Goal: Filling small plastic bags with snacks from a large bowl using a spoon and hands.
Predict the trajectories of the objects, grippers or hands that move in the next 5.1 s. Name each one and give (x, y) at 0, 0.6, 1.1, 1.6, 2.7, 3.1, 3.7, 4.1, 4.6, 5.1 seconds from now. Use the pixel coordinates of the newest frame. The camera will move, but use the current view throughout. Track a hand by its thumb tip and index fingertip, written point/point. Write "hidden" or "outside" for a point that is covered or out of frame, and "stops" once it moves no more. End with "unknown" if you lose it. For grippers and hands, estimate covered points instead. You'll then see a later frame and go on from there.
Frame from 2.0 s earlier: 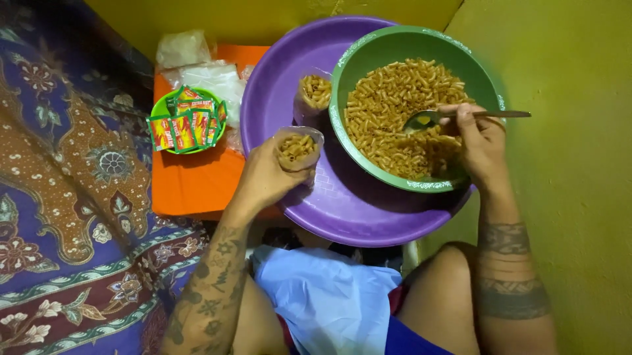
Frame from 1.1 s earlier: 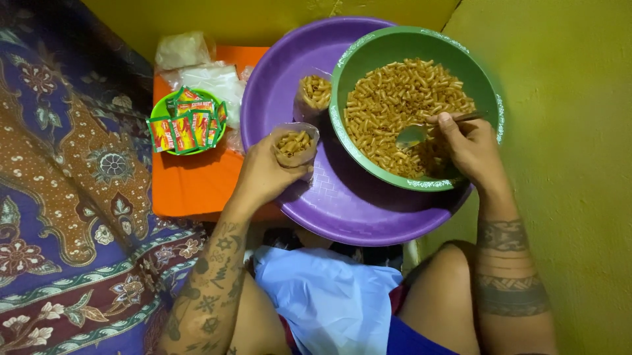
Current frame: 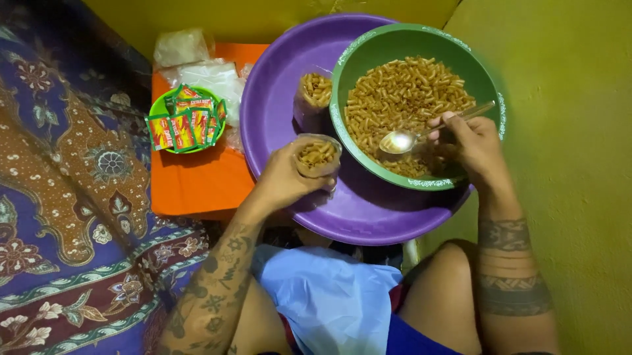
metal spoon: (437, 127) (425, 129) (398, 145) (379, 169) (363, 174) (364, 174) (358, 189) (362, 183) (367, 184) (369, 184)
small clear plastic bag of snacks: (318, 160) (330, 170) (339, 176) (327, 166) (329, 168) (326, 169) (326, 170) (330, 171) stops
left hand: (336, 185)/(329, 145) (340, 199)/(336, 161) (341, 205)/(336, 173) (334, 192)/(327, 155) (330, 183)/(321, 180) (332, 194)/(325, 148) (339, 188)/(325, 152) (323, 207)/(327, 149) (322, 193)/(318, 143) (325, 193)/(324, 166)
right hand: (449, 110)/(439, 125) (438, 111)/(423, 120) (406, 130)/(394, 138) (370, 170)/(364, 164) (354, 175)/(342, 171) (353, 176)/(341, 173) (345, 192)/(333, 187) (347, 183)/(338, 179) (350, 181)/(340, 180) (350, 180)/(343, 180)

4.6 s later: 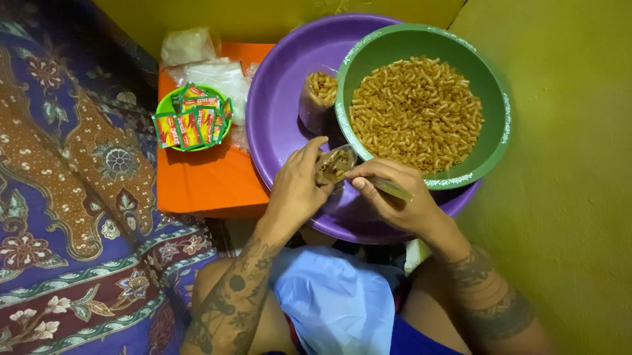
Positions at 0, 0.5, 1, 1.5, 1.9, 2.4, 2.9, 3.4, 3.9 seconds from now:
metal spoon: (373, 182) (376, 182) (376, 181) (367, 181) (362, 184) (365, 183) (366, 184) (417, 136) (441, 122)
small clear plastic bag of snacks: (334, 168) (335, 171) (336, 168) (335, 169) (333, 164) (335, 165) (331, 167) (336, 168) (312, 149)
left hand: (327, 190)/(324, 140) (330, 190)/(329, 163) (328, 185)/(333, 151) (327, 184)/(333, 150) (329, 186)/(333, 146) (332, 176)/(320, 167) (330, 205)/(331, 148) (338, 197)/(337, 156) (317, 179)/(309, 137)
right hand: (356, 179)/(347, 177) (357, 177)/(349, 177) (358, 177)/(348, 177) (352, 180)/(342, 176) (346, 184)/(335, 178) (348, 180)/(339, 176) (348, 181)/(339, 180) (437, 124)/(405, 129) (439, 117)/(432, 121)

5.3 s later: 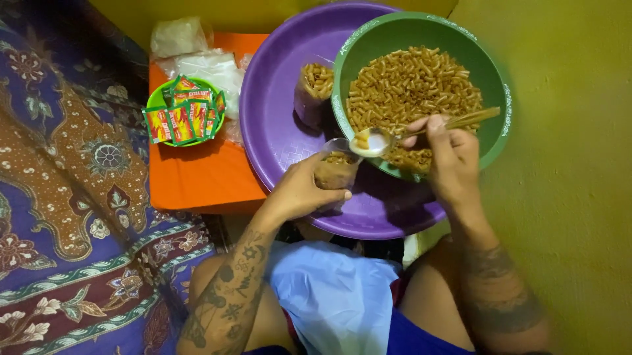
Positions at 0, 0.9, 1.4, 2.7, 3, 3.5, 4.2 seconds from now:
metal spoon: (425, 129) (369, 160) (369, 165) (365, 162) (369, 158) (377, 161) (364, 161)
small clear plastic bag of snacks: (337, 169) (329, 162) (325, 158) (332, 158) (329, 154) (332, 155) (325, 156)
left hand: (353, 201)/(338, 156) (339, 186)/(329, 152) (343, 180)/(322, 151) (337, 182)/(329, 140) (336, 176)/(328, 143) (342, 174)/(333, 139) (323, 158)/(323, 124)
right hand: (432, 113)/(406, 128) (361, 162)/(350, 156) (353, 166)/(343, 161) (349, 162)/(344, 160) (355, 157)/(346, 154) (358, 157)/(348, 156) (347, 163)/(340, 160)

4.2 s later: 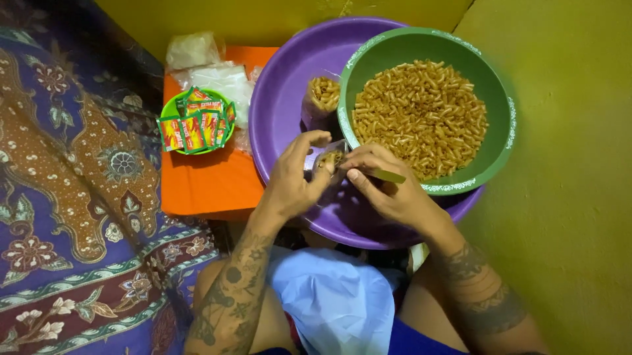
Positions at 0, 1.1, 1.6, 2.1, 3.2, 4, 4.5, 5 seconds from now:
small clear plastic bag of snacks: (329, 166) (333, 166) (337, 167) (334, 167) (337, 177) (336, 171) stops
left hand: (327, 168)/(328, 135) (328, 197)/(316, 135) (346, 203)/(333, 157) (357, 179)/(341, 152) (336, 203)/(341, 163) (340, 198)/(335, 155) (340, 189)/(333, 153) (340, 192)/(336, 156)

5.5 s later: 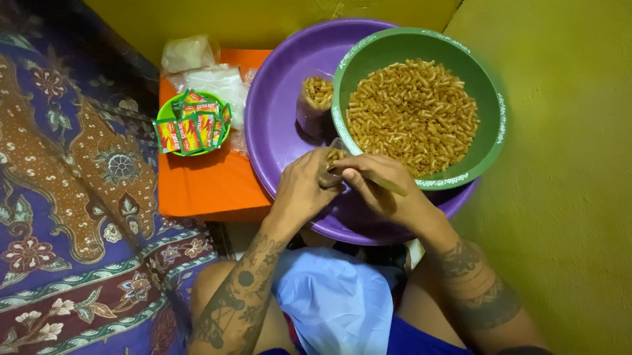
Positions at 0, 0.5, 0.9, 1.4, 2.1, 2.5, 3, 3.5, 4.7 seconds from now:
metal spoon: (367, 176) (371, 174) (373, 175) (377, 163) (457, 105) (441, 107) (431, 117) (419, 127) (375, 171)
small clear plastic bag of snacks: (333, 166) (332, 167) (331, 169) (338, 169) (300, 141) (287, 121) (294, 131) (343, 175) (332, 166)
left hand: (336, 190)/(333, 155) (343, 194)/(333, 152) (343, 197)/(335, 155) (350, 195)/(342, 156) (308, 169)/(301, 133) (305, 144)/(283, 112) (314, 155)/(293, 125) (359, 203)/(349, 164) (340, 193)/(333, 154)
right hand: (344, 171)/(334, 165) (350, 169)/(339, 166) (350, 169)/(339, 164) (359, 158)/(349, 151) (478, 91)/(446, 100) (454, 96)/(437, 104) (438, 104)/(428, 120) (432, 108)/(427, 126) (361, 172)/(356, 166)

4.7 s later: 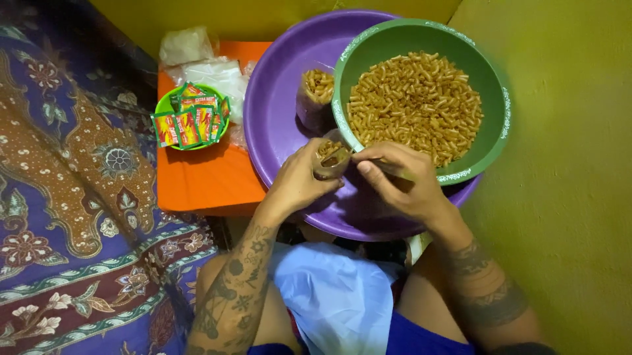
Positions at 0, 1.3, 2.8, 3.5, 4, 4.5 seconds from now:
metal spoon: (375, 163) (390, 151) (390, 140) (390, 143) (388, 144) (380, 159)
small clear plastic bag of snacks: (332, 159) (334, 162) (344, 162) (341, 161) (339, 157) (338, 163)
left hand: (339, 186)/(332, 146) (329, 188)/(334, 144) (357, 179)/(345, 147) (346, 184)/(341, 142) (344, 181)/(338, 141) (337, 186)/(345, 146)
right hand: (361, 163)/(356, 158) (385, 154)/(374, 149) (387, 140)/(371, 140) (384, 142)/(371, 144) (372, 147)/(366, 146) (358, 158)/(355, 159)

